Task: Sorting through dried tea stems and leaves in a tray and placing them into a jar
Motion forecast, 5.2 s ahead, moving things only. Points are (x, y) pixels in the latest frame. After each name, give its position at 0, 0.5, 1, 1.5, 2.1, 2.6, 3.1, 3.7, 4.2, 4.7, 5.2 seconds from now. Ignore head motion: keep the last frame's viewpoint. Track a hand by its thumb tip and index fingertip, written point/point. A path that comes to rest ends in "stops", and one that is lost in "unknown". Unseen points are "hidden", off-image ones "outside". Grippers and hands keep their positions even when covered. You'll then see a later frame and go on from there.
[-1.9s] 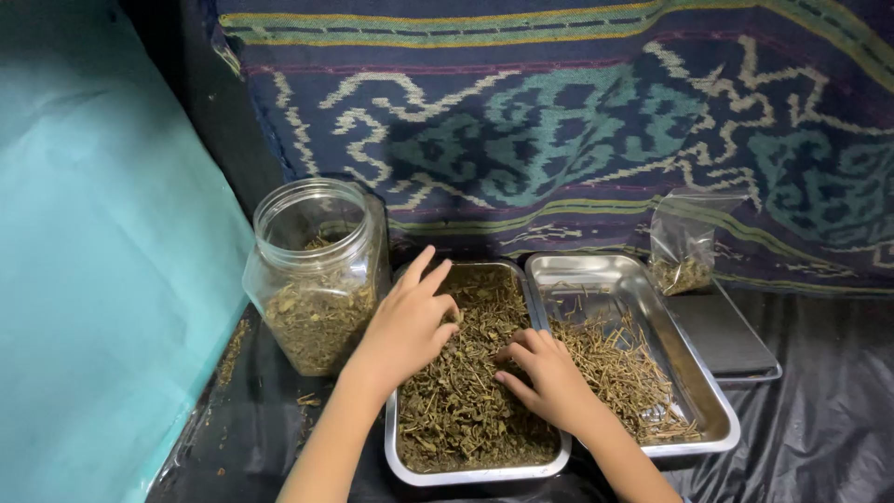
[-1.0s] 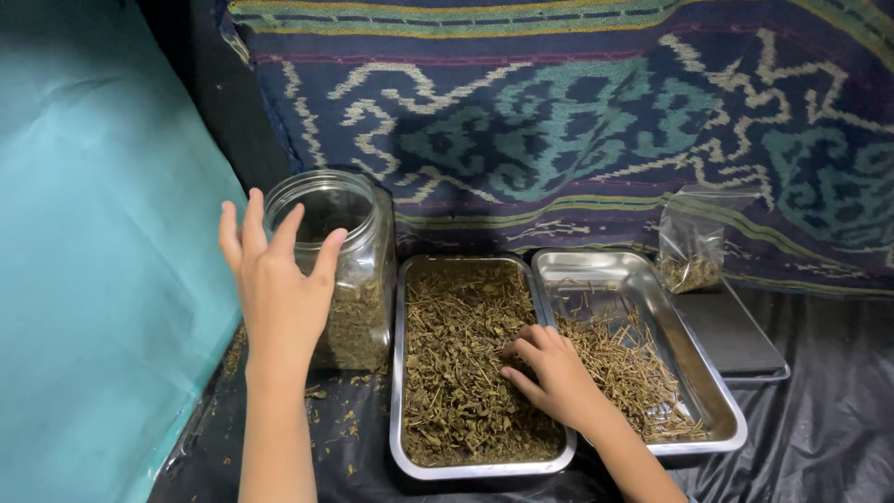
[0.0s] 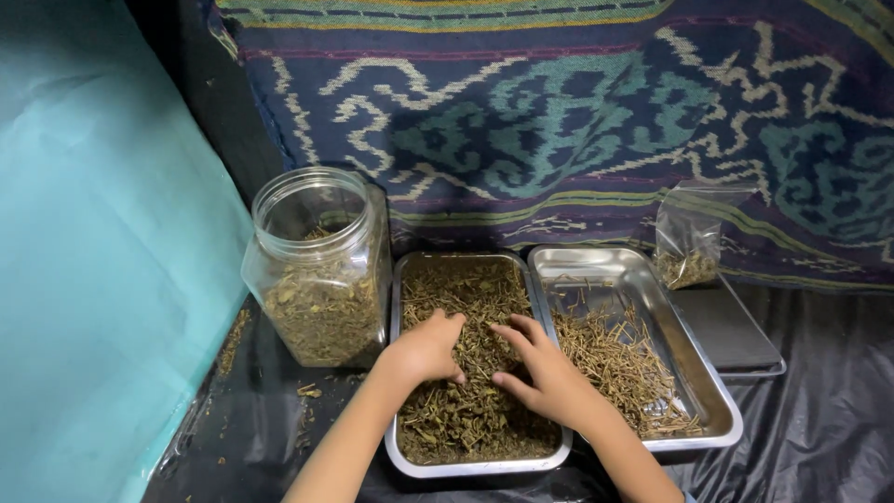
left hand: (458, 387)/(459, 322) (485, 335)/(460, 289) (476, 296)/(470, 290) (476, 302)/(477, 306) (472, 303)/(477, 307) (469, 306)/(474, 309) (471, 307)/(477, 309) (464, 304)/(474, 300) (463, 307)/(467, 309) (470, 315)/(473, 314) (472, 342)/(470, 335)
right hand: (496, 378)/(493, 323) (499, 358)/(505, 307) (542, 313)/(537, 295) (507, 284)/(517, 274) (469, 367)/(470, 325) (477, 415)/(471, 319) (490, 379)/(479, 312) (477, 367)/(478, 314) (500, 346)/(487, 331) (511, 342)/(496, 332) (498, 343)/(498, 339)

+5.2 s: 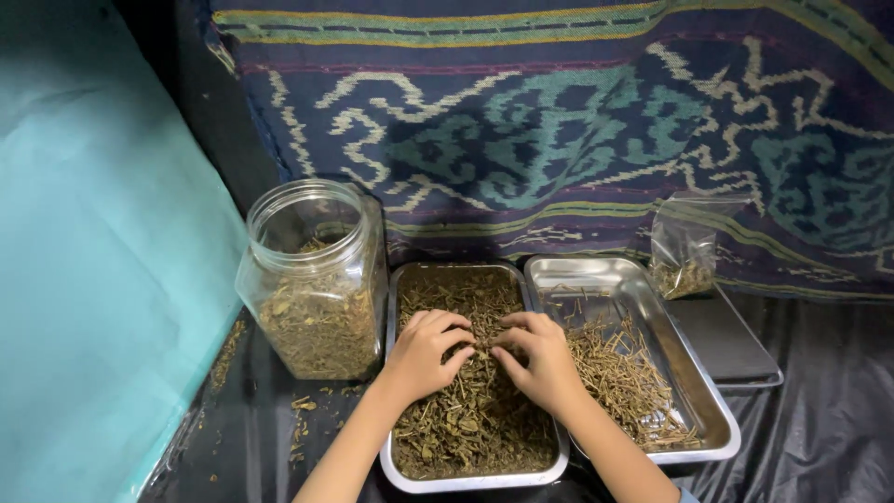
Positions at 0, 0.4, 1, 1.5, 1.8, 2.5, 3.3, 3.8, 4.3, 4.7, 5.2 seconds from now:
right hand: (496, 351)/(496, 347) (497, 346)/(492, 336) (501, 373)/(489, 360) (495, 364)/(491, 349) (495, 365)/(493, 352) (493, 362)/(489, 346) (498, 351)/(503, 352) (554, 331)/(570, 325) (535, 341)/(549, 350) (541, 344)/(537, 348) (551, 346)/(552, 343)

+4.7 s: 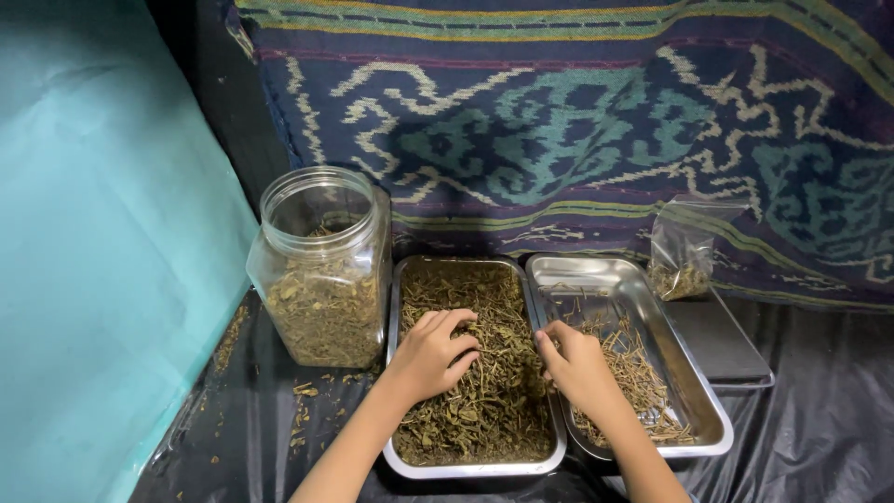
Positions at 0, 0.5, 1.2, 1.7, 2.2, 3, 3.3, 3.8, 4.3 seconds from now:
left hand: (473, 352)/(473, 347) (475, 350)/(477, 344) (470, 352)/(476, 339) (473, 353)/(467, 350) (471, 345)/(476, 341) (475, 334)/(478, 333) (464, 324)/(460, 317) (465, 331)/(457, 326) (464, 336)/(456, 343)
right hand: (542, 338)/(538, 343) (551, 341)/(552, 339) (534, 354)/(550, 360) (523, 352)/(540, 352) (489, 365)/(487, 340) (496, 338)/(500, 336) (545, 328)/(547, 325) (548, 308)/(554, 301) (523, 356)/(515, 344)

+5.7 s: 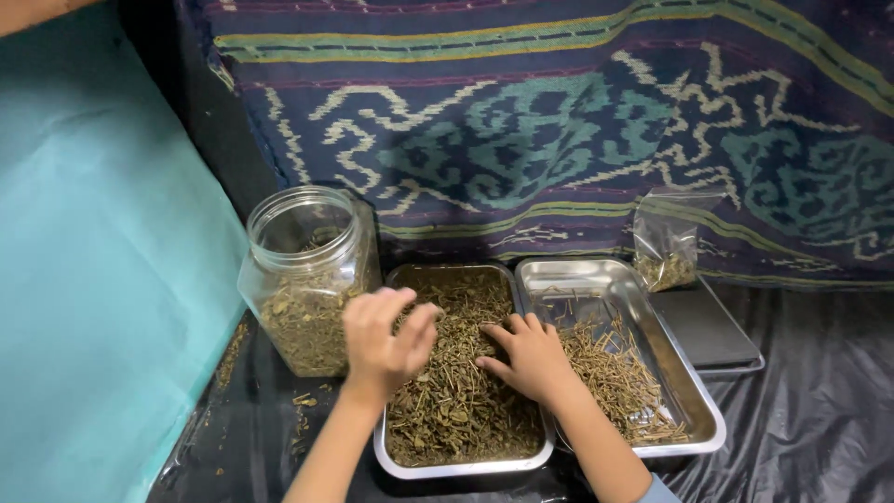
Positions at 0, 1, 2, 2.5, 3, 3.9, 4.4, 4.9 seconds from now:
left hand: (430, 306)/(434, 301) (472, 362)/(472, 335) (472, 354)/(463, 351) (475, 356)/(465, 357) (466, 347)/(468, 354) (471, 352)/(467, 355) (470, 353)/(470, 354) (470, 352)/(473, 348)
right hand: (481, 360)/(488, 331) (498, 330)/(494, 320) (490, 350)/(487, 341) (488, 355)/(485, 346) (488, 350)/(486, 344) stops

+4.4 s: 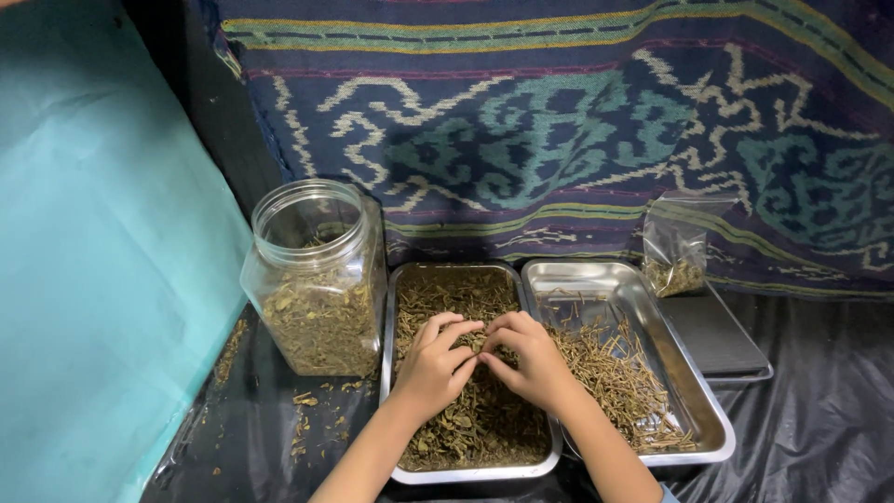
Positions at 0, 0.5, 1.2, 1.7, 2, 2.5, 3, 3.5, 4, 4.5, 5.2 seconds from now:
broad dried tea leaf: (475, 344) (473, 341) (471, 336) (394, 271) (286, 230) hidden hidden hidden hidden hidden hidden
left hand: (475, 357)/(475, 358) (476, 356)/(478, 352) (474, 345)/(467, 347) (404, 271)/(394, 284) (309, 231)/(295, 235) (473, 332)/(464, 320) (469, 334)/(469, 336) (447, 357)/(452, 342) (458, 343)/(456, 341) (459, 357)/(460, 329) (462, 359)/(461, 347)
right hand: (484, 359)/(487, 354) (487, 356)/(486, 348) (498, 344)/(500, 342) (561, 328)/(576, 320) (542, 348)/(549, 329) (511, 357)/(502, 348) (505, 360)/(499, 352) (502, 356)/(496, 353) stops

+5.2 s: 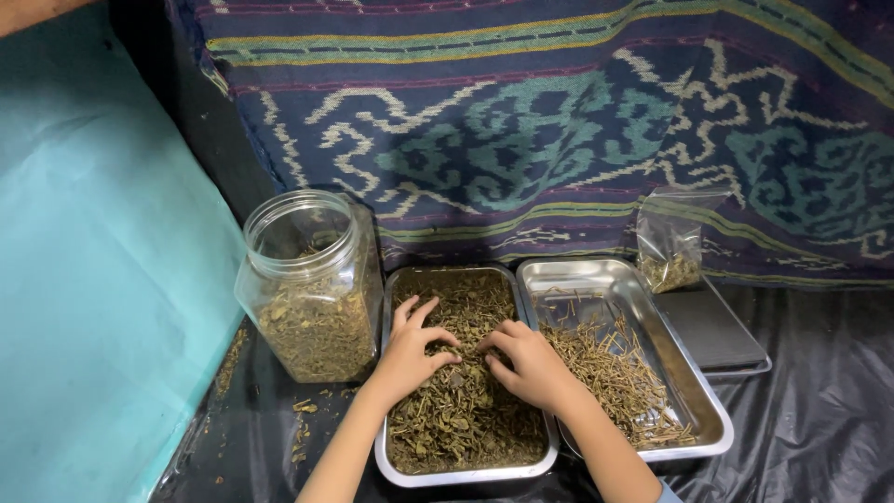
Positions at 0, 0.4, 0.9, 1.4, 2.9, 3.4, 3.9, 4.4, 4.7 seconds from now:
small dried tea leaf: hidden (455, 334) (467, 308) (487, 329) hidden hidden hidden hidden hidden
left hand: (457, 361)/(456, 349) (454, 335)/(449, 340) (469, 311)/(470, 312) (490, 328)/(493, 329) (296, 227)/(291, 228) (456, 335)/(462, 328) (458, 329)/(457, 328) (449, 341)/(461, 341) (457, 350)/(475, 340)
right hand: (490, 357)/(486, 353) (490, 358)/(486, 354) (488, 357)/(486, 355) (481, 348)/(486, 349) (511, 348)/(500, 337) (516, 353)/(502, 340) (510, 353)/(503, 342) (500, 380)/(484, 363) (501, 357)/(492, 346)

